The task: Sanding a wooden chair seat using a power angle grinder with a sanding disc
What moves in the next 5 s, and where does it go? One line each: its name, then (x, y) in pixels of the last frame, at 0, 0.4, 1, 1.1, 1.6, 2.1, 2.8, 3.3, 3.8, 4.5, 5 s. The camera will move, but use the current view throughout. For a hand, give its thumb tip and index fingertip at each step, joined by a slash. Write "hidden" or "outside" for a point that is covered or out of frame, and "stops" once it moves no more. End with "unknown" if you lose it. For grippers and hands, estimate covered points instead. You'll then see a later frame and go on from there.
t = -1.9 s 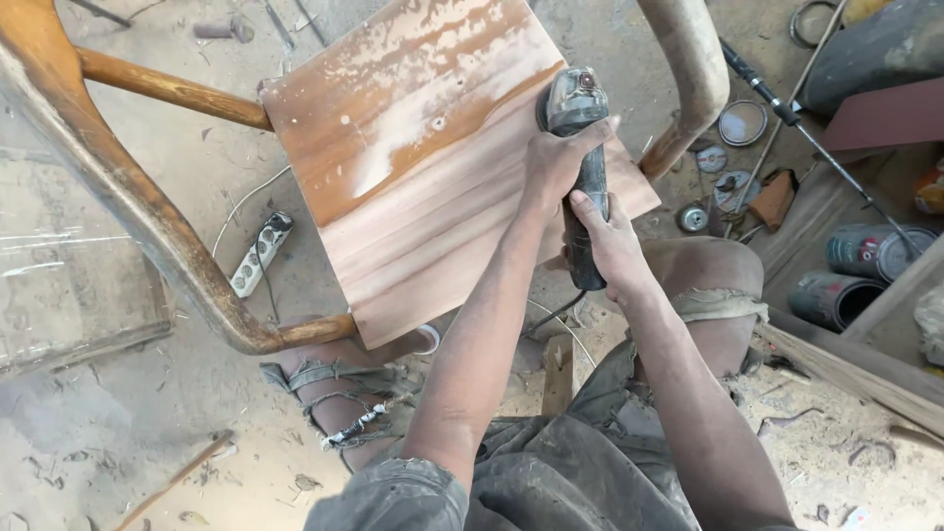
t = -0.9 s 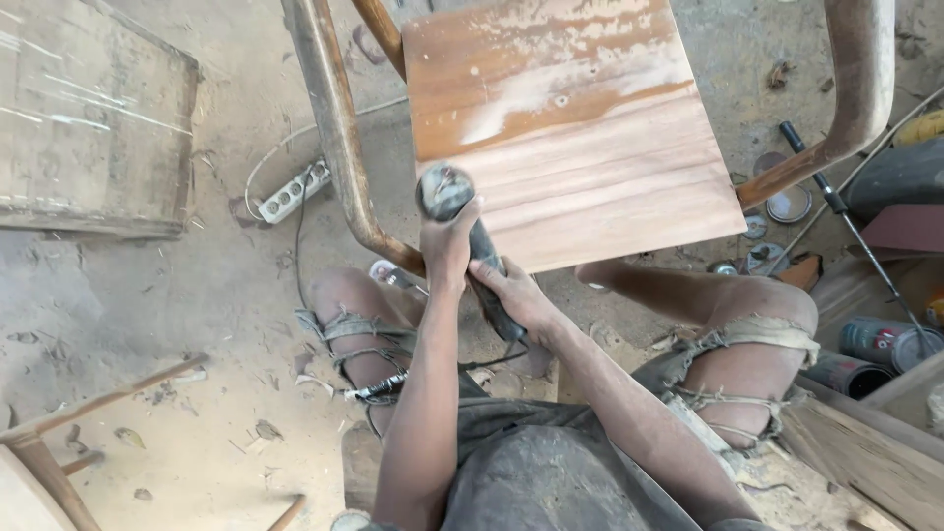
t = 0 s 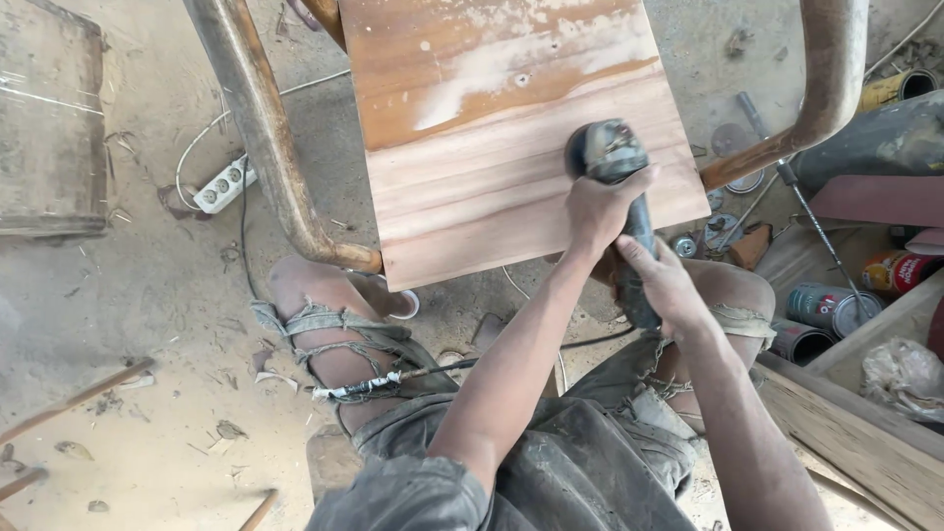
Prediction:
dark angle grinder with sanding disc: (624, 211) (568, 218) (411, 210) (425, 214) (519, 178) (600, 155) (665, 153) (426, 217) (463, 206) (612, 156) (681, 137)
left hand: (672, 176)/(629, 188) (597, 169)/(570, 186) (406, 159)/(420, 186) (414, 152)/(429, 180) (519, 121)/(523, 155) (616, 106)/(599, 139) (696, 108)/(669, 132) (427, 171)/(428, 195) (451, 155)/(462, 181) (623, 105)/(610, 135) (699, 95)/(690, 132)
right hand: (615, 235)/(619, 252) (563, 234)/(571, 253) (417, 239)/(445, 250) (427, 235)/(454, 246) (515, 201)/(538, 219) (587, 185)/(608, 201) (663, 162)/(660, 190) (432, 238)/(453, 255) (461, 226)/(486, 240) (606, 178)/(622, 201) (686, 162)/(673, 186)

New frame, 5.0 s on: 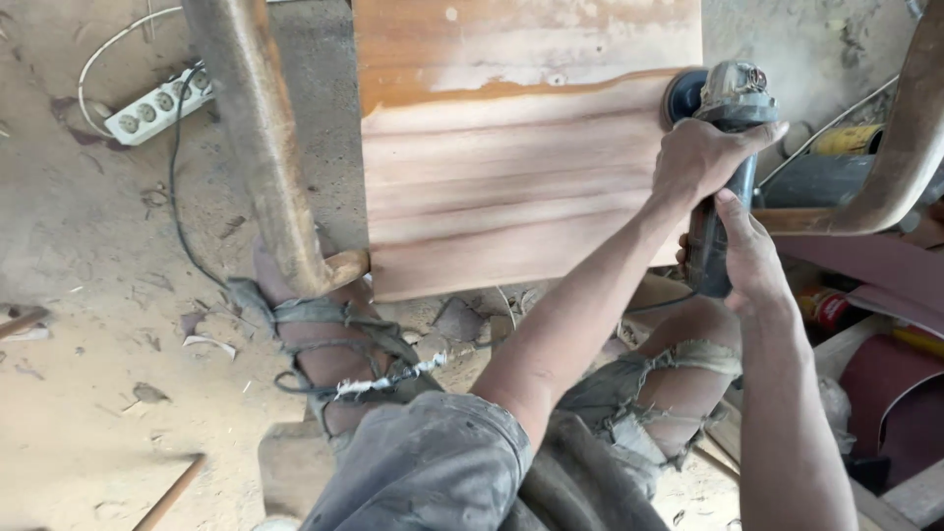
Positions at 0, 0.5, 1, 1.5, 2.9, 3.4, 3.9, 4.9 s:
dark angle grinder with sanding disc: (726, 170) (442, 194) (497, 182) (617, 180) (435, 183) (561, 173) (694, 173) (424, 191)
left hand: (771, 137)/(729, 164) (475, 145)/(451, 161) (530, 134)/(505, 159) (671, 137)/(618, 159) (466, 128)/(443, 154) (577, 129)/(570, 150) (735, 136)/(700, 164) (450, 133)/(428, 160)
right hand: (725, 197)/(696, 213) (444, 225)/(458, 239) (489, 212)/(507, 231) (604, 205)/(616, 227) (439, 218)/(460, 231) (560, 208)/(562, 220) (686, 209)/(675, 212) (423, 227)/(446, 240)

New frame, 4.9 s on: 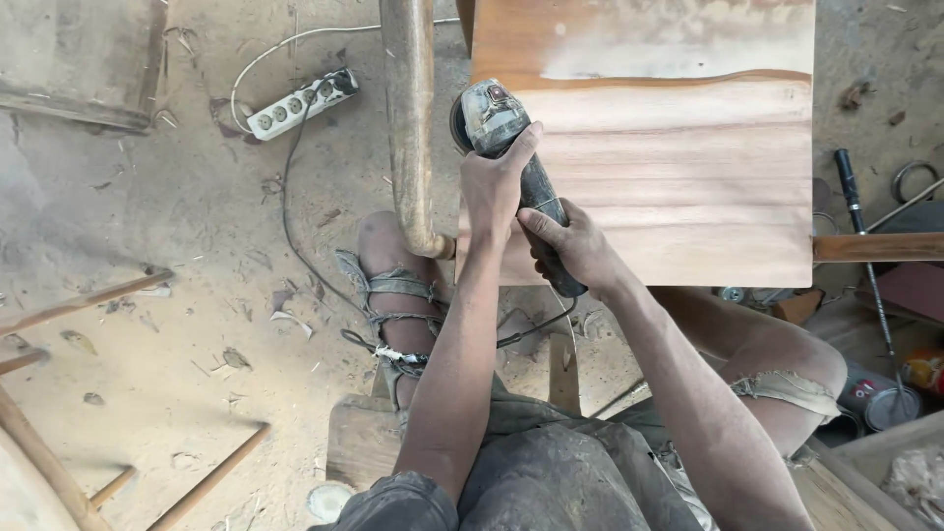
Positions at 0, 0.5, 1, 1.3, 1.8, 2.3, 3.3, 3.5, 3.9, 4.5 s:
dark angle grinder with sanding disc: (524, 177) (684, 157) (855, 168) (831, 180) (549, 166) (589, 146) (859, 167) (790, 187) (532, 170) (602, 143)
left hand: (555, 120)/(528, 149) (709, 113)/(688, 130) (919, 126)/(863, 156) (903, 147)/(828, 179) (589, 117)/(552, 132) (604, 99)/(598, 116) (934, 121)/(874, 150) (846, 156)/(794, 174) (565, 118)/(536, 140) (617, 95)/(611, 116)
right hand: (520, 210)/(539, 226) (678, 191)/(675, 204) (841, 195)/(821, 212) (822, 207)/(798, 211) (550, 202)/(565, 216) (588, 182)/(593, 196) (849, 186)/(820, 206) (778, 211)/(749, 223) (523, 203)/(541, 220) (597, 178)/(602, 194)

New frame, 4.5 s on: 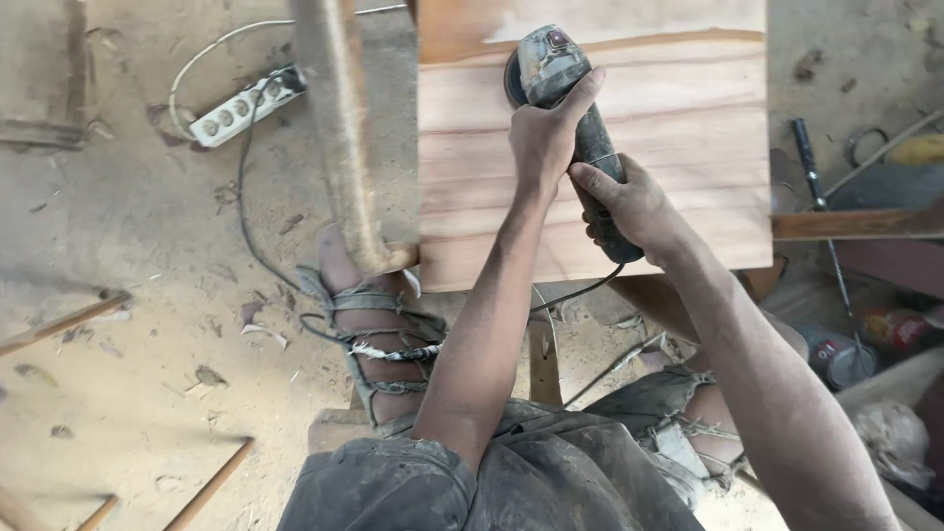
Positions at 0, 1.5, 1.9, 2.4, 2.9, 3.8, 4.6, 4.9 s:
dark angle grinder with sanding disc: (583, 133) (485, 160) (522, 141) (694, 127) (830, 129) (523, 130) (767, 132) (614, 142)
left hand: (596, 84)/(590, 105) (507, 109)/(485, 126) (548, 89)/(528, 112) (727, 69)/(700, 98) (895, 87)/(819, 111) (531, 79)/(524, 98) (826, 84)/(770, 117) (665, 101)/(620, 115)
right hand: (579, 169)/(585, 185) (482, 200)/(504, 211) (519, 180)/(537, 192) (681, 155)/(680, 176) (808, 160)/(791, 173) (520, 172)/(528, 185) (755, 153)/(735, 172) (605, 173)/(609, 193)

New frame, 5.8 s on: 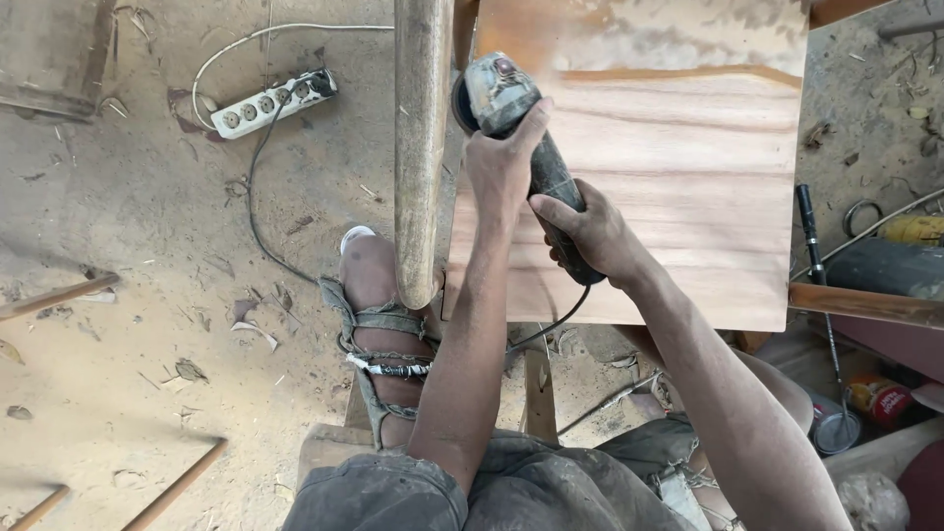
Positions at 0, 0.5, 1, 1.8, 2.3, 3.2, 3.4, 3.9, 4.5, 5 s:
dark angle grinder with sanding disc: (534, 156) (639, 159) (791, 163) (554, 178) (573, 154) (816, 172) (814, 178) (585, 163) (577, 152) (715, 149)
left hand: (564, 100)/(534, 127) (661, 113)/(645, 133) (843, 119)/(793, 142) (596, 127)/(562, 139) (587, 108)/(572, 122) (873, 127)/(816, 139) (872, 144)/(817, 158) (620, 126)/(581, 139) (591, 102)/(579, 120) (750, 99)/(721, 114)
right hand: (528, 195)/(547, 210) (633, 196)/(636, 210) (777, 192)/(766, 208) (549, 204)/(559, 220) (571, 192)/(575, 203) (806, 191)/(784, 205) (807, 194)/(774, 207) (577, 196)/(579, 215) (571, 186)/(580, 204) (707, 176)/(702, 197)

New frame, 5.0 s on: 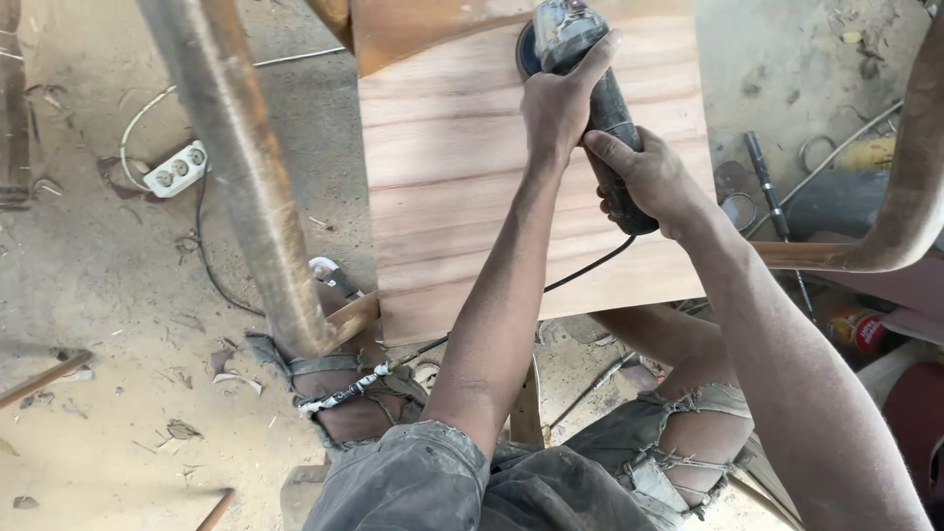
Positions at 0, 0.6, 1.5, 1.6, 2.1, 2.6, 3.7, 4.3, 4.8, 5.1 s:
dark angle grinder with sanding disc: (599, 106) (698, 131) (392, 170) (383, 169) (396, 164) (427, 132) (562, 108) (614, 134) (389, 113) (478, 107)
left hand: (612, 50)/(603, 69) (743, 88)/(697, 103) (375, 123)/(340, 130) (364, 128)/(325, 130) (368, 114)/(362, 124) (405, 87)/(378, 105) (579, 53)/(523, 70) (665, 94)/(614, 86) (412, 56)/(360, 68) (483, 65)/(431, 29)
right hand: (594, 135)/(600, 157) (683, 153)/(667, 177) (405, 171)/(408, 182) (399, 171)/(403, 181) (410, 156)/(411, 174) (444, 135)/(448, 137) (578, 111)/(568, 120) (627, 123)/(599, 166) (388, 112)/(392, 127) (483, 98)/(476, 112)

